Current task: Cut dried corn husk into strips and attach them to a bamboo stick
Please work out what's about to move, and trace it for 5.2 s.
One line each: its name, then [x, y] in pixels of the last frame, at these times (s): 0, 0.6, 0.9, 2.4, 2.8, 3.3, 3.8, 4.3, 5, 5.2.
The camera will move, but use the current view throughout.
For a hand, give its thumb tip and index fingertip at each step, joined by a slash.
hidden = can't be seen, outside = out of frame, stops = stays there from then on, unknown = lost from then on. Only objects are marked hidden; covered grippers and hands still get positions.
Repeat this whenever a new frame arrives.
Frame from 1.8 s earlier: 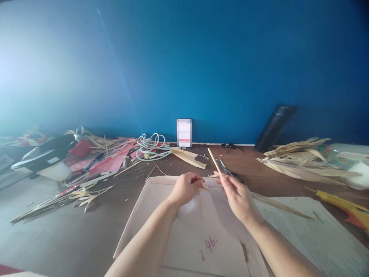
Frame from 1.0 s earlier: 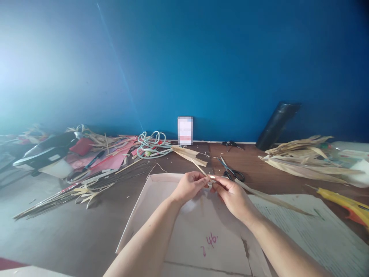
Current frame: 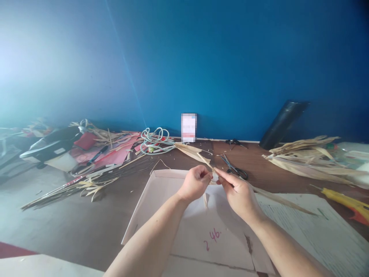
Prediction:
thin bamboo stick: [212, 168] [216, 164] [211, 169] [208, 171] [213, 169] [228, 159] [220, 162] stops
narrow corn husk strip: [210, 178] [211, 172] [209, 174] [212, 173] [212, 178] [210, 186] [207, 196] [205, 199] [207, 183] [208, 170]
left hand: [211, 174]/[207, 180] [210, 173]/[210, 177] [208, 173]/[208, 176] [210, 175]/[212, 178] [212, 176]/[211, 181] [209, 183]/[207, 189] [206, 195]/[204, 192] [204, 196]/[204, 195] [204, 178]/[203, 181] [203, 170]/[201, 172]
right hand: [222, 178]/[215, 169] [225, 173]/[222, 163] [220, 177]/[214, 167] [217, 178]/[212, 169] [221, 176]/[215, 170] [233, 169]/[231, 161] [227, 172]/[223, 165] [226, 173]/[222, 166] stops

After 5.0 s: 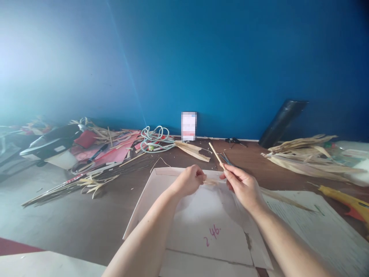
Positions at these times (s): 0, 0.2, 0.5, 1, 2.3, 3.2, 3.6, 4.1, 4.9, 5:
thin bamboo stick: [219, 160] [217, 160] [212, 165] [215, 162] [210, 167] [228, 155] [210, 166] [224, 158] [210, 168] [212, 168]
narrow corn husk strip: [207, 181] [208, 168] [213, 167] [216, 168] [214, 171] [213, 167] [216, 168] [217, 168] [215, 174] [215, 174]
left hand: [204, 176]/[203, 179] [203, 168]/[202, 170] [210, 168]/[205, 167] [213, 172]/[213, 169] [214, 172]/[212, 178] [210, 173]/[210, 177] [213, 173]/[214, 177] [210, 174]/[211, 178] stops
right hand: [225, 170]/[221, 165] [224, 171]/[221, 164] [219, 174]/[216, 168] [222, 173]/[217, 168] [218, 175]/[213, 171] [231, 167]/[229, 159] [219, 175]/[212, 168] [229, 168]/[226, 161] [217, 176]/[213, 171] [219, 174]/[216, 170]

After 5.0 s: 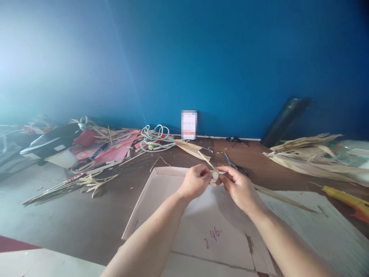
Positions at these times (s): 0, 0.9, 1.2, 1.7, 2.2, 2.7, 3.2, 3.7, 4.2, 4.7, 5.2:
black-handled scissors: [233, 165] [231, 167] [230, 166] [229, 166] [228, 163] [242, 158] [250, 150] [236, 159] [241, 157] [234, 166] [223, 170]
narrow corn husk strip: [215, 174] [212, 166] [213, 166] [212, 166] [212, 166] [209, 164] [209, 163] [219, 171] [220, 172] [220, 177] [209, 170]
left hand: [210, 175]/[210, 179] [208, 172]/[207, 178] [208, 172]/[207, 178] [207, 172]/[205, 178] [207, 172]/[205, 178] [204, 171]/[204, 177] [204, 171]/[204, 176] [214, 177]/[212, 184] [216, 178]/[215, 180] [215, 170]/[220, 176] [211, 168]/[212, 172]
right hand: [220, 174]/[216, 169] [239, 168]/[238, 166] [233, 171]/[234, 168] [237, 174]/[238, 169] [235, 170]/[236, 164] [242, 162]/[245, 157] [246, 162]/[245, 149] [225, 170]/[226, 160] [229, 168]/[233, 160] [226, 175]/[230, 165] [219, 180]/[220, 167]

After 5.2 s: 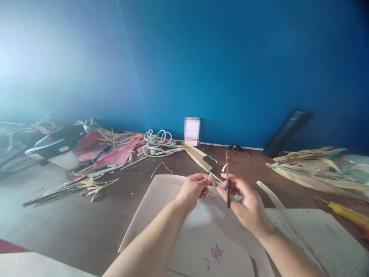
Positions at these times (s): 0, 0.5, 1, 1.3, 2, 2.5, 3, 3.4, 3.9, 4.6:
black-handled scissors: [228, 183] [225, 190] [225, 192] [225, 192] [225, 191] [224, 185] [223, 186] [223, 188] [224, 192] [224, 193]
left hand: [214, 178]/[214, 182] [211, 174]/[209, 178] [212, 175]/[209, 180] [212, 176]/[210, 181] [212, 176]/[210, 181] [212, 179]/[208, 180] [212, 178]/[208, 178] [212, 176]/[207, 175] [212, 173]/[209, 179] [212, 174]/[209, 180]
right hand: [221, 191]/[222, 177] [222, 195]/[216, 192] [223, 198]/[215, 195] [223, 199]/[218, 196] [222, 196]/[217, 193] [221, 193]/[216, 184] [221, 194]/[216, 187] [220, 197]/[215, 187] [220, 198]/[213, 190] [220, 200]/[213, 191]

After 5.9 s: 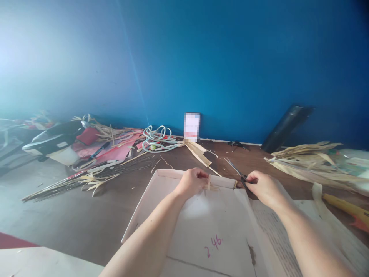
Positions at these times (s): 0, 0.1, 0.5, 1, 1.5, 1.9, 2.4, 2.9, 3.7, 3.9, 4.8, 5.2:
thin bamboo stick: [217, 173] [217, 173] [217, 173] [217, 173] [217, 173] [217, 173] [217, 173] [217, 173] [221, 170] [223, 164] [206, 171] [205, 173]
narrow corn husk strip: [209, 183] [208, 183] [208, 186] [207, 186] [207, 188] [207, 186] [207, 187] [207, 188] [206, 181] [206, 179] [209, 174] [210, 177]
right hand: [243, 181]/[248, 184] [244, 182]/[248, 184] [245, 182]/[253, 187] [240, 183]/[246, 185] [240, 182]/[238, 184] [239, 183]/[237, 188] [239, 186]/[238, 188] [240, 186]/[238, 190] [241, 185]/[242, 188] [244, 181]/[244, 181] [218, 182]/[214, 188] [218, 183]/[210, 174]

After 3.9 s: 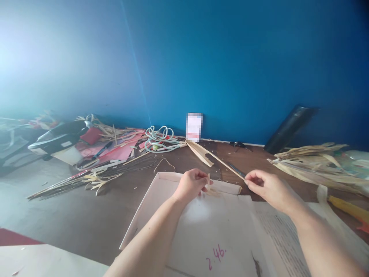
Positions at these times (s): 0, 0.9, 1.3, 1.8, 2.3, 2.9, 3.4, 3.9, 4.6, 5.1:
thin bamboo stick: [225, 165] [209, 172] [208, 174] [212, 171] [223, 159] [214, 175] [228, 158] [225, 159] stops
narrow corn husk strip: [209, 180] [211, 175] [213, 177] [215, 180] [214, 177] [215, 178] [213, 181] [208, 192] [207, 181] [207, 188]
left hand: [209, 179]/[208, 179] [212, 178]/[209, 176] [214, 180]/[211, 179] [215, 178]/[214, 184] [210, 182]/[211, 185] [214, 178]/[212, 186] [209, 184]/[209, 190] [203, 191]/[203, 193] [200, 185]/[200, 188] [200, 189]/[198, 192]
right hand: [247, 182]/[247, 183] [220, 183]/[216, 189] [220, 184]/[213, 175] [223, 180]/[216, 174] [231, 175]/[227, 166] [220, 181]/[214, 174] [237, 171]/[232, 163] [234, 172]/[227, 168] stops

